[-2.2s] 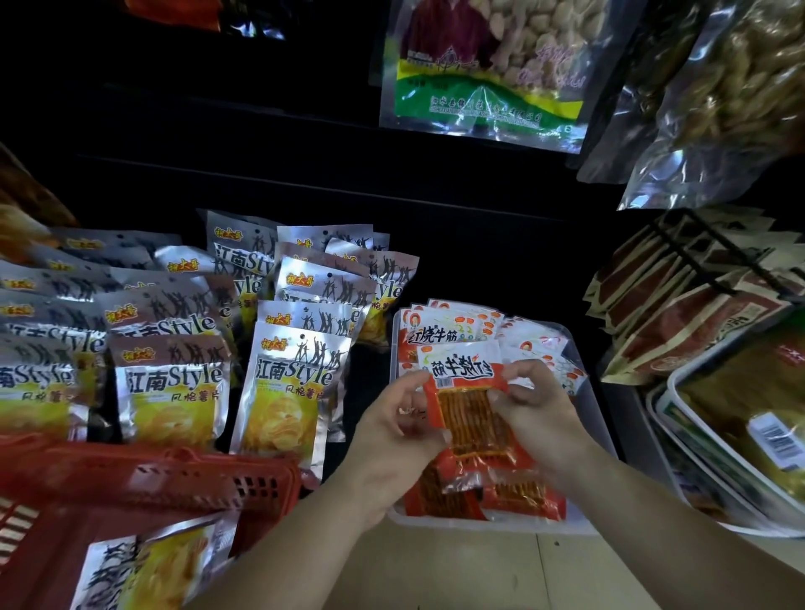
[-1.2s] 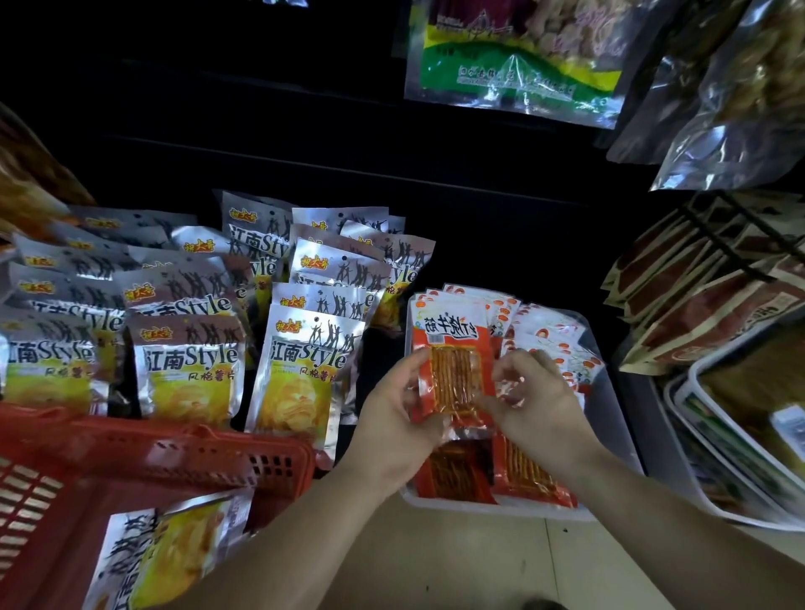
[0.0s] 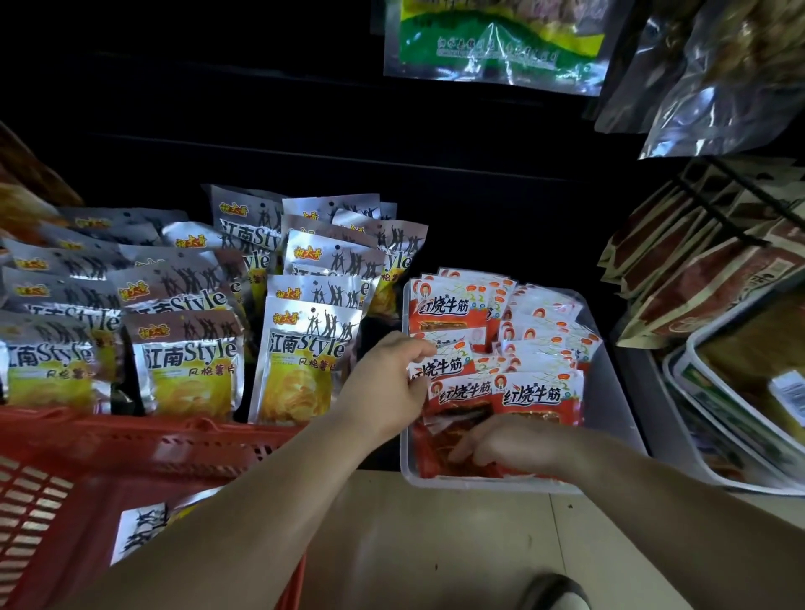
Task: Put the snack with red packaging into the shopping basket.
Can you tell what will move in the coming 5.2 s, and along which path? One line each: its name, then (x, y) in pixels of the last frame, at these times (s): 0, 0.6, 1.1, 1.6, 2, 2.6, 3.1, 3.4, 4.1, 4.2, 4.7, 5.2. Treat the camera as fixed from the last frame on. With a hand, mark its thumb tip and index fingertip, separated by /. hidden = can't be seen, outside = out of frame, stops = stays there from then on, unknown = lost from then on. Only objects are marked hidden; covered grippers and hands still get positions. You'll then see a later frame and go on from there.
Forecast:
red snack packet with white top: (455, 392) (461, 387) (460, 373) (455, 369) (456, 371) (452, 368) (451, 330) (450, 363) (514, 315) (506, 346) (503, 375) (470, 378)
left hand: (424, 376)/(432, 344) (469, 389)/(450, 366) (434, 339)/(459, 331) (427, 335)/(457, 296) (436, 364)/(447, 340) (431, 348)/(433, 343) (431, 291)/(432, 289) (431, 321)/(418, 298) (441, 371)/(435, 337) (439, 361)/(440, 324) (447, 365)/(444, 352) (428, 345)/(440, 334)
right hand: (483, 461)/(447, 462) (497, 442)/(467, 436) (493, 397)/(484, 388) (486, 413)/(459, 378) (484, 403)/(466, 382) (475, 380)/(482, 374) (482, 360)/(489, 339) (472, 355)/(483, 362) (539, 313)/(558, 319) (527, 339)/(550, 340) (526, 376)/(528, 363) (493, 374)/(486, 369)

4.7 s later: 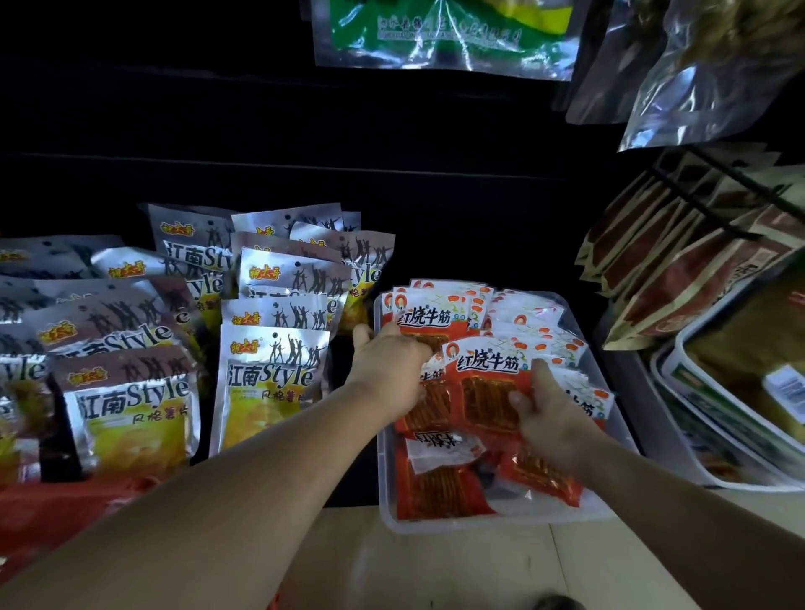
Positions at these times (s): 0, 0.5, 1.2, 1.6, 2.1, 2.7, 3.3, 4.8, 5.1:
red snack packet with white top: (488, 392) (452, 399) (452, 382) (476, 380) (444, 376) (453, 371) (456, 364) (455, 375) (457, 408)
left hand: (428, 386)/(423, 371) (405, 365)/(417, 352) (425, 384)/(416, 357) (452, 374)/(444, 382) (421, 365)/(428, 353) (438, 387)/(429, 351) (440, 395)/(465, 348) (446, 383)/(460, 367) (447, 405)/(460, 375)
right hand: (512, 391)/(514, 377) (477, 392)/(470, 388) (470, 388)/(458, 378) (491, 389)/(483, 373) (474, 386)/(481, 379) (482, 381)/(476, 324) (456, 342)/(465, 336) (468, 363)/(494, 335) (478, 403)/(478, 390)

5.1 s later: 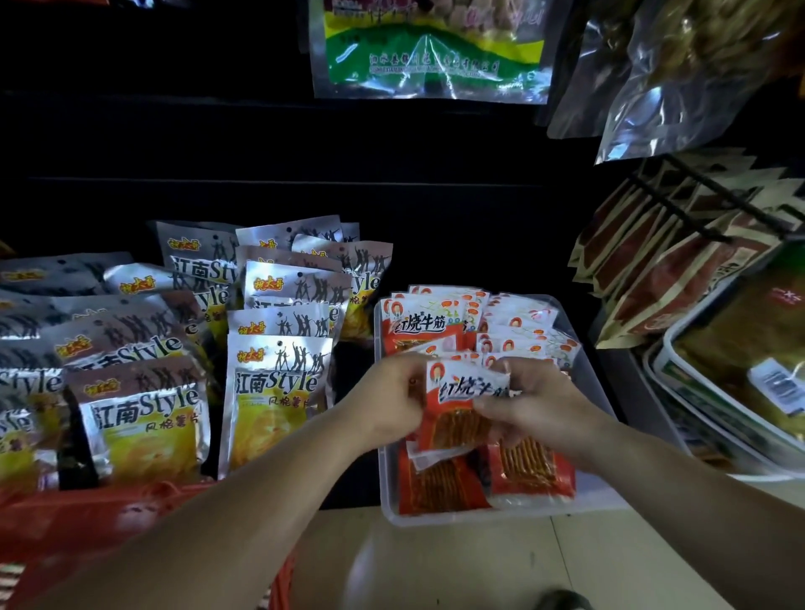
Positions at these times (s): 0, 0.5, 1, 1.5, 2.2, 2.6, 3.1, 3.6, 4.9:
red snack packet with white top: (455, 409) (433, 401) (433, 387) (435, 372) (441, 365) (438, 362) (432, 345) (433, 351) (425, 378)
red snack packet with white top: (440, 482) (440, 482) (434, 477) (432, 462) (442, 445) (443, 428) (434, 406) (433, 410) (428, 432)
left hand: (446, 406)/(458, 377) (419, 392)/(431, 376) (422, 430)/(434, 398) (414, 411)/(430, 388) (444, 413)/(451, 386) (431, 401)/(435, 383) (421, 380)/(420, 373) (419, 388)/(416, 384) (401, 375)/(395, 320)
right hand: (476, 403)/(475, 391) (464, 489)/(451, 489) (440, 474)/(428, 437) (459, 412)/(448, 414) (446, 409)/(451, 402) (421, 427)/(411, 442) (418, 441)/(422, 458) (423, 438)/(422, 453) (434, 419)/(435, 342)

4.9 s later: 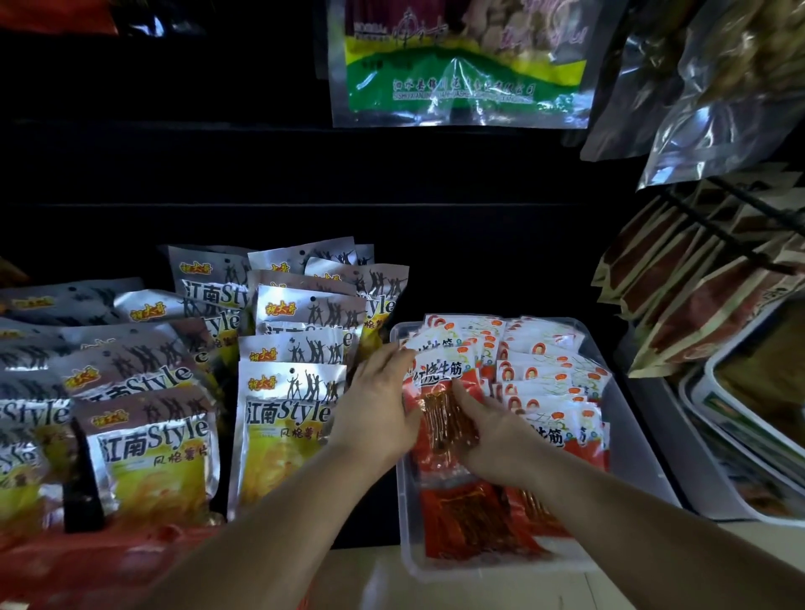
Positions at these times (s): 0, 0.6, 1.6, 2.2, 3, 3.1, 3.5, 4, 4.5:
red snack packet with white top: (444, 409) (441, 404) (452, 441) (460, 402) hidden hidden hidden hidden outside
left hand: (419, 405)/(412, 346) (417, 410)/(409, 364) (417, 427)/(440, 362) (448, 365)/(448, 358) unknown
right hand: (454, 452)/(454, 369) (443, 437)/(448, 364) (545, 464)/(519, 430) (486, 385)/(494, 388) unknown

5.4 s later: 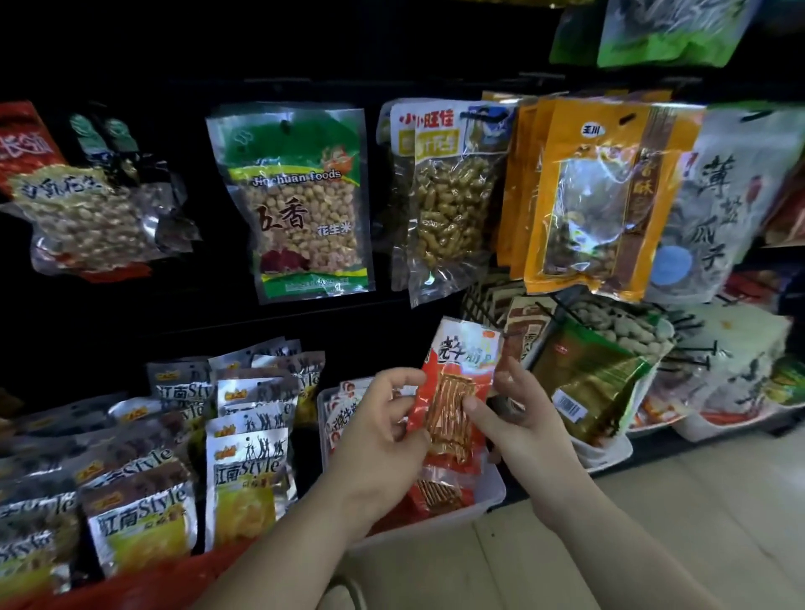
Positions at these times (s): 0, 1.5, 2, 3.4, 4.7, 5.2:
red snack packet with white top: (453, 402) (356, 430) (359, 427) (358, 433) (381, 426) (364, 449)
left hand: (425, 432)/(433, 381) (336, 480)/(347, 455) (340, 452)/(328, 439) (373, 470)/(370, 443) (351, 462)/(350, 428) (346, 464)/(352, 421)
right hand: (468, 401)/(488, 359) (369, 454)/(364, 419) (364, 389)/(366, 382) (365, 431)/(353, 398) (395, 437)/(378, 406) (375, 422)/(377, 388)

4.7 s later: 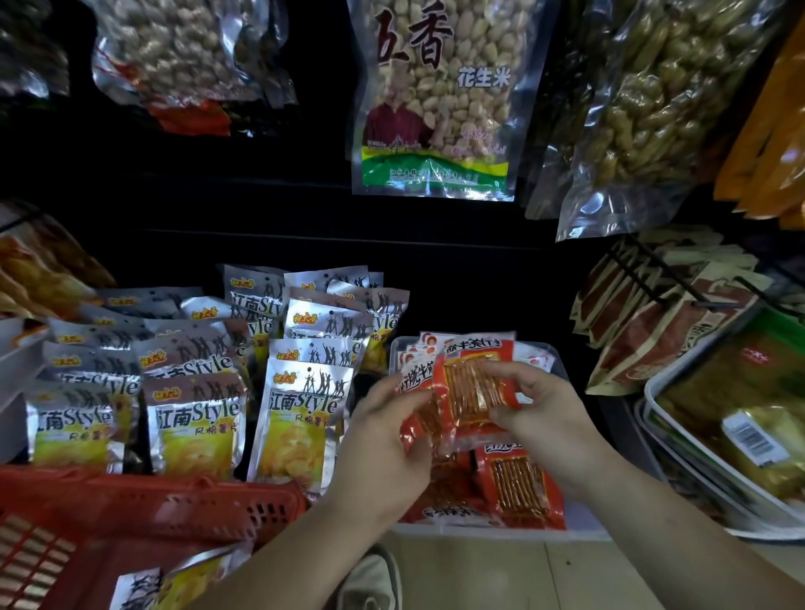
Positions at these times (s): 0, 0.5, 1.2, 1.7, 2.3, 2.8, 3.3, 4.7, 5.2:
red snack packet with white top: (473, 392) (446, 416) (431, 403) (429, 405) (430, 425) (434, 387) (436, 425) (441, 420) (434, 383)
left hand: (427, 428)/(432, 384) (420, 428)/(438, 376) (397, 446)/(411, 412) (390, 440)/(404, 406) (393, 433)/(406, 400) (414, 416)/(394, 396) (426, 439)/(392, 356) (413, 408)/(407, 375) (439, 446)/(427, 382)
right hand: (489, 411)/(474, 366) (466, 385)/(476, 343) (432, 474)/(424, 444) (442, 395)/(451, 361) (432, 389)/(433, 391) (453, 355)/(470, 355) (446, 430)/(434, 362) (447, 394)/(426, 346) (466, 416)/(448, 359)

